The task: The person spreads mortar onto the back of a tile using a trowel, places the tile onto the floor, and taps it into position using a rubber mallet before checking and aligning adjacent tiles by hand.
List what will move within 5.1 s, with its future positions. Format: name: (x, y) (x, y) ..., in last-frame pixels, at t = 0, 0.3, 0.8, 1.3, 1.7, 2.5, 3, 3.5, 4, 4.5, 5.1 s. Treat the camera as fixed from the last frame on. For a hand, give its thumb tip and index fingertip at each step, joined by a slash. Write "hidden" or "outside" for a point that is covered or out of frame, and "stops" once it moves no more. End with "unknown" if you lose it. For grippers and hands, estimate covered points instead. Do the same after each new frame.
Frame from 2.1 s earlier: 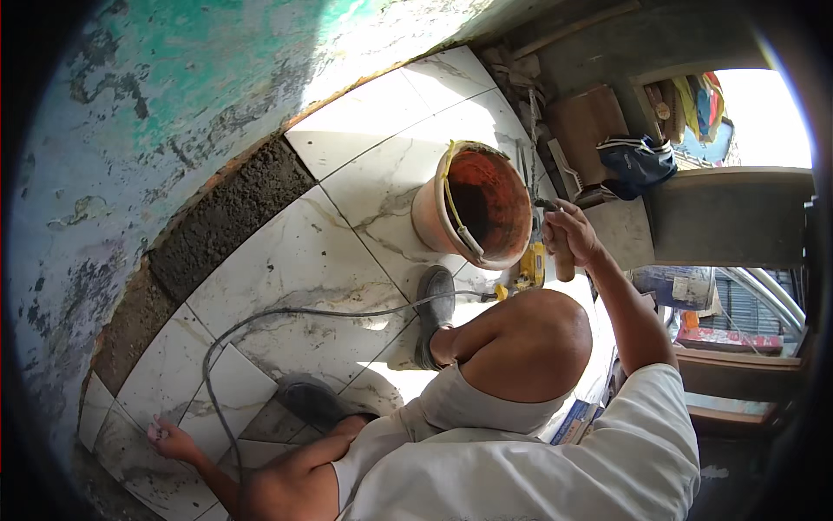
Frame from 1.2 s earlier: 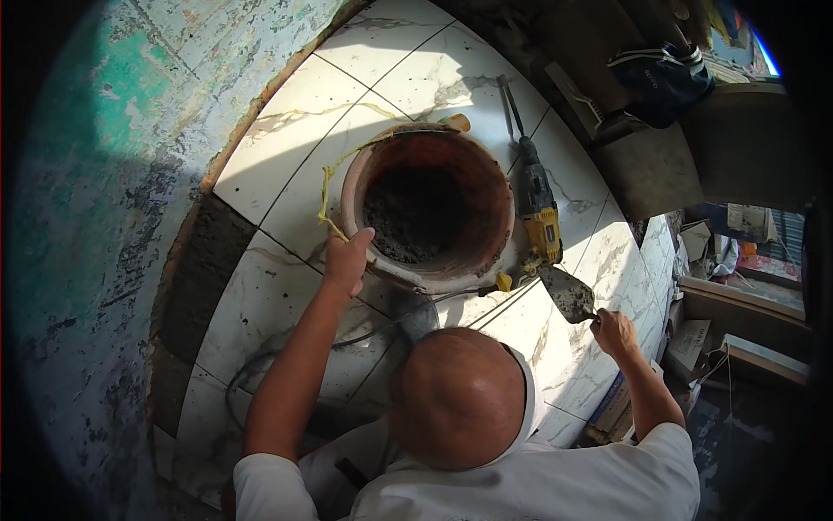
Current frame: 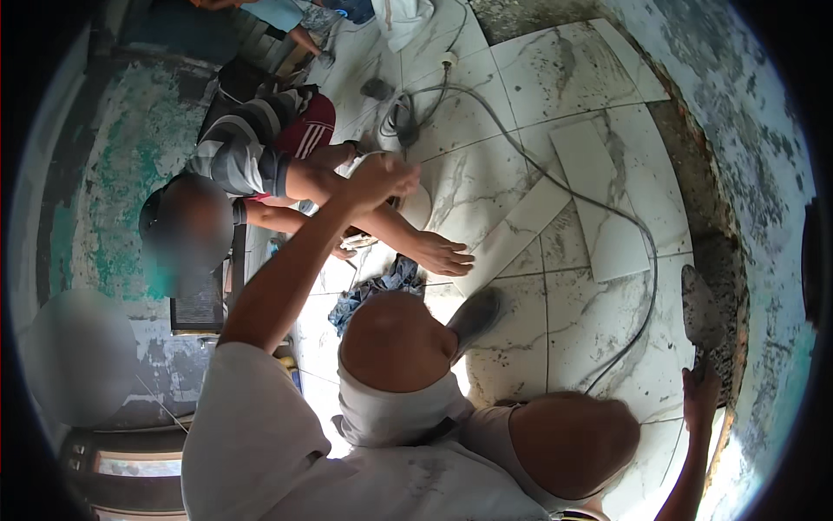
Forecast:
steel trowel with wooden handle: (703, 319) (681, 314) (677, 222) (683, 229) (687, 239) (716, 280) (736, 319) (691, 228) (483, 153) (388, 149) (413, 185)
cut ceramic tile with brown back: (600, 202) (600, 202) (600, 202) (592, 194) (512, 208) (547, 196) (527, 201) (510, 222) (507, 221) (348, 171) (348, 171)
left hand: (415, 167)/(412, 177) (464, 290)/(458, 293) (597, 254)/(585, 261) (593, 230)/(589, 235) (475, 225)/(476, 219) (432, 214)/(436, 204) (492, 243)/(491, 242) (503, 259)/(502, 255) (496, 261)/(489, 254) (355, 227)/(353, 213) (369, 224)/(364, 207)
right hand: (687, 372)/(696, 370) (663, 365)/(672, 373) (652, 264)/(666, 268) (653, 264)/(659, 271) (651, 279)/(655, 283) (672, 304)/(671, 311) (683, 347)/(686, 354) (666, 296)/(678, 300) (512, 179)/(522, 169) (395, 134)/(400, 125) (424, 174)/(435, 162)

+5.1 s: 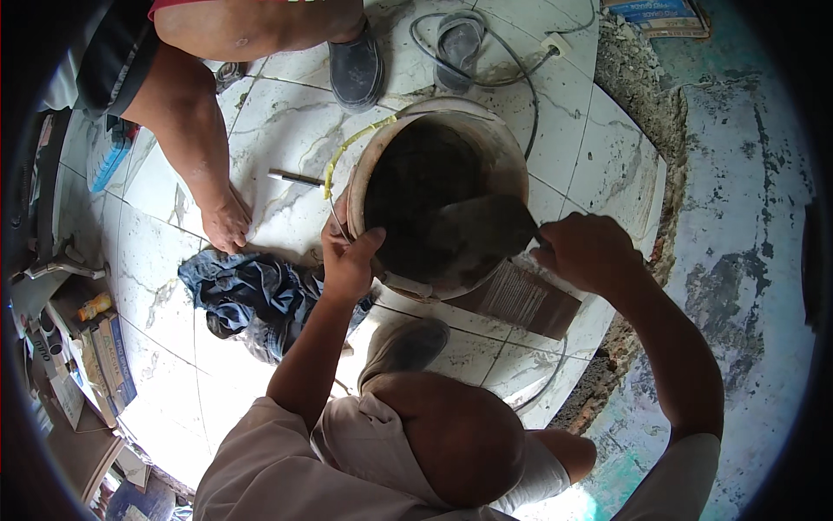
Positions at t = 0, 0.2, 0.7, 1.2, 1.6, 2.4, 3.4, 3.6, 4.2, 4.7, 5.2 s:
steel trowel with wooden handle: (489, 227) (479, 236) (436, 256) (453, 254) (431, 249) (469, 211) (602, 310) (618, 320) (524, 198) (467, 202) (553, 231)
cut ceramic tile with brown back: (514, 294) (514, 294) (514, 294) (514, 294) (514, 294) (514, 294) (545, 330) (564, 357) (458, 211) (452, 211) (450, 221)
whitish mortar bucket: (437, 199) (443, 204) (450, 203) (453, 203) (443, 196) (399, 180) (389, 163) stops
left hand: (380, 235)/(368, 180) (387, 236)/(371, 178) (404, 222)/(380, 176) (403, 215)/(383, 173) (372, 196)/(366, 162) (307, 182)/(309, 160) (485, 286)/(479, 279) (484, 297)/(483, 279) (326, 171)/(338, 154) (329, 172)/(337, 162) (324, 197)/(318, 187)
right hand: (539, 257)/(557, 253) (532, 256)/(535, 254) (472, 292)/(484, 288) (497, 292)/(505, 294) (461, 289)/(470, 285) (493, 264)/(508, 272) (589, 361)/(583, 366) (599, 375)/(594, 381) (552, 280)/(563, 275) (505, 257)/(519, 247) (555, 310)/(570, 309)

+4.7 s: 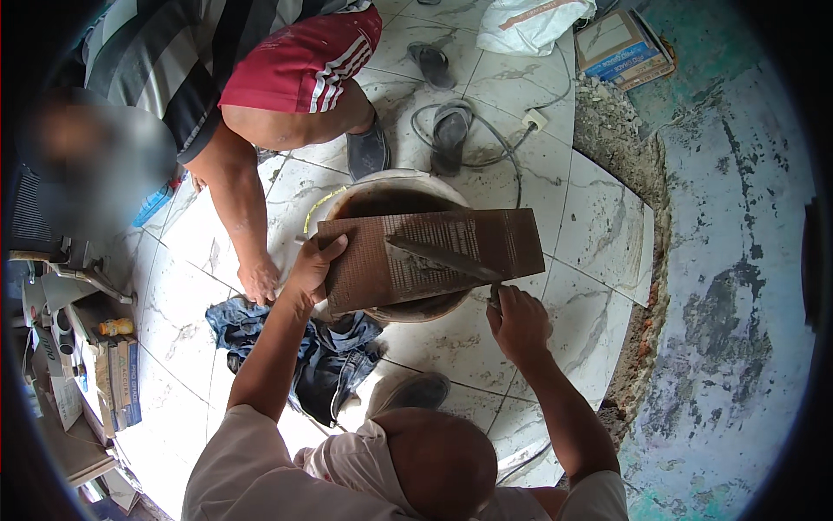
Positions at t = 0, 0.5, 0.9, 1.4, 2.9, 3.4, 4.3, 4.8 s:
steel trowel with wooden handle: (454, 262) (524, 276) (498, 284) (531, 273) (537, 246) (542, 235) (555, 289) (510, 335)
cut ceramic tile with brown back: (431, 258) (429, 260) (446, 262) (456, 257) (453, 252) (454, 257) (460, 267) (457, 269)
left hand: (345, 237)/(352, 231) (340, 255)/(336, 249) (344, 286)/(342, 276) stops
right hand: (490, 306)/(500, 297) (533, 343)/(548, 342) (526, 329)/(540, 330) (552, 310)/(558, 317) (562, 281)/(571, 285) (570, 271)/(578, 276) (577, 327)/(580, 343) (545, 360)/(548, 367)

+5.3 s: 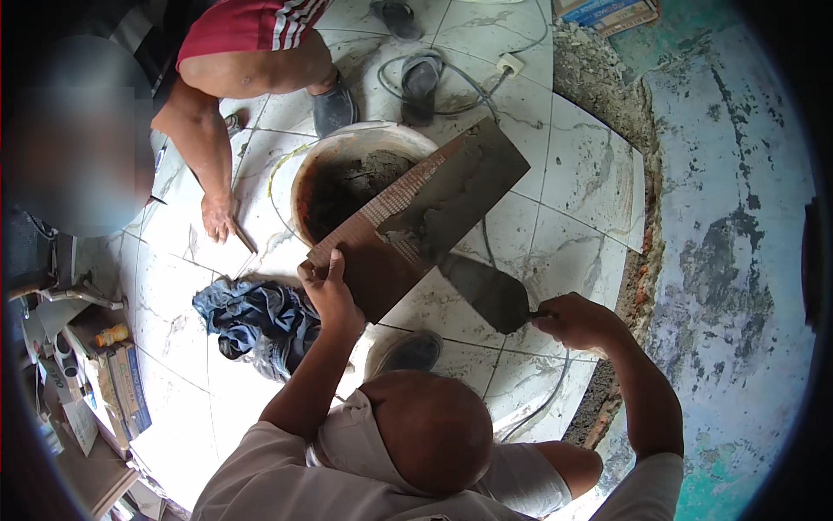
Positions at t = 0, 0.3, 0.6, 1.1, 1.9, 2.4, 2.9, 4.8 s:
steel trowel with wooden handle: (492, 294) (454, 289) (447, 290) (478, 301) (482, 318) (510, 257) (535, 273) (480, 339)
cut ceramic tile with brown back: (418, 219) (418, 221) (419, 220) (439, 216) (445, 204) (451, 199) (455, 200) (448, 186)
left hand: (334, 252)/(324, 254) (324, 255)/(325, 259) (331, 255)/(337, 253) (357, 272)/(362, 268) (368, 273)/(376, 261) (385, 281)/(392, 274) (407, 292)/(402, 313) (421, 184)/(430, 179)
right hand: (533, 319)/(540, 322) (503, 310)/(516, 310) (499, 321)/(512, 318) (526, 333)/(537, 331) (522, 347)/(530, 343) (464, 303)/(472, 300) (465, 307)/(486, 303) (506, 373)/(521, 372)

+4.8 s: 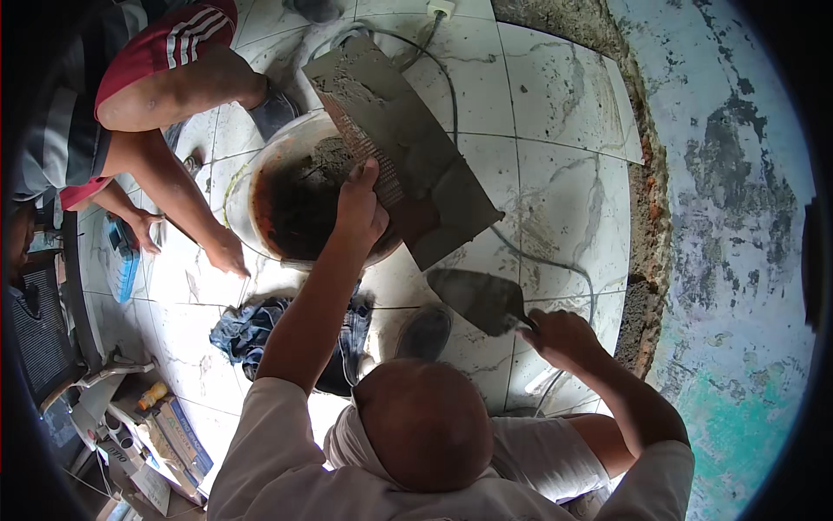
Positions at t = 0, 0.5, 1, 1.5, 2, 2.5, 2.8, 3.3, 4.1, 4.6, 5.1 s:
steel trowel with wooden handle: (483, 301) (484, 308) (477, 221) (498, 303) (555, 229) (574, 185) (635, 162) (697, 185) (608, 148) (524, 194) (540, 194)
cut ceramic tile with brown back: (402, 151) (402, 146) (391, 155) (396, 155) (395, 155) (414, 158) (421, 128) (428, 121) (416, 199) (406, 177) (408, 182)
left hand: (372, 159)/(383, 150) (377, 161)/(386, 150) (381, 175)/(384, 152) (380, 174)/(382, 158) (375, 173)/(378, 158) (385, 176)/(382, 150) (411, 165)/(397, 128) (320, 234)/(399, 139) (361, 176)/(411, 141) (370, 133)/(404, 105) (384, 120)/(432, 100)
right hand: (519, 332)/(537, 326) (523, 341)/(540, 344) (515, 251)/(532, 258) (535, 336)/(552, 333) (577, 266)/(592, 275) (565, 246)/(564, 255) (562, 240)/(575, 231) (632, 230)/(643, 233) (570, 208)/(581, 201) (554, 255)/(565, 265) (577, 248)/(589, 256)

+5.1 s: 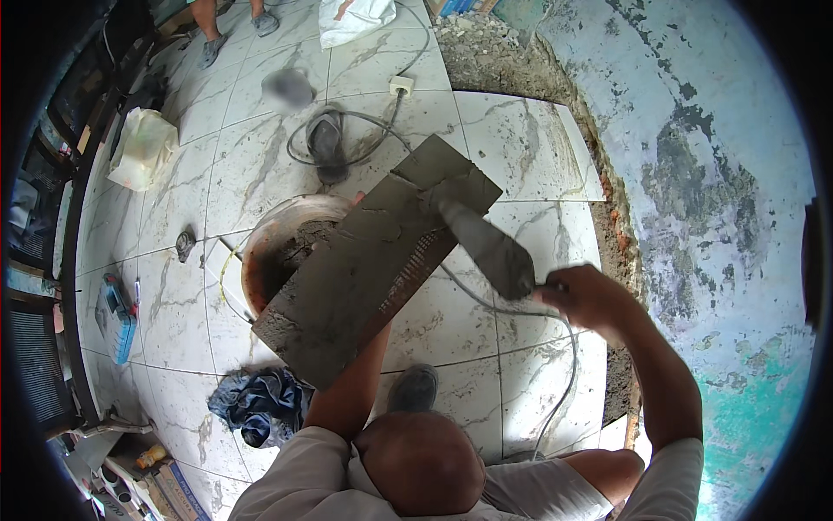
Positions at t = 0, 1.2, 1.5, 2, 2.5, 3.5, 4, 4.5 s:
steel trowel with wooden handle: (495, 254) (459, 271) (430, 331) (420, 344) (457, 288) (448, 316) (468, 370) (439, 364)
cut ceramic tile with brown back: (377, 259) (366, 256) (358, 249) (356, 236) (349, 242) (338, 210) (328, 191) (307, 187)
left hand: (353, 207)/(391, 185) (341, 198)/(388, 175) (323, 206)/(372, 178) (303, 215)/(353, 178) (281, 225)/(328, 179) (262, 194)/(319, 134) (245, 182)/(297, 115) (232, 179)/(266, 121)
right hand: (533, 296)/(549, 301) (507, 303)/(526, 311) (487, 352)/(510, 340) (488, 371)/(516, 352) (513, 343)/(538, 335) (488, 380)/(509, 377) (513, 406)/(529, 401) (502, 404)/(519, 393)

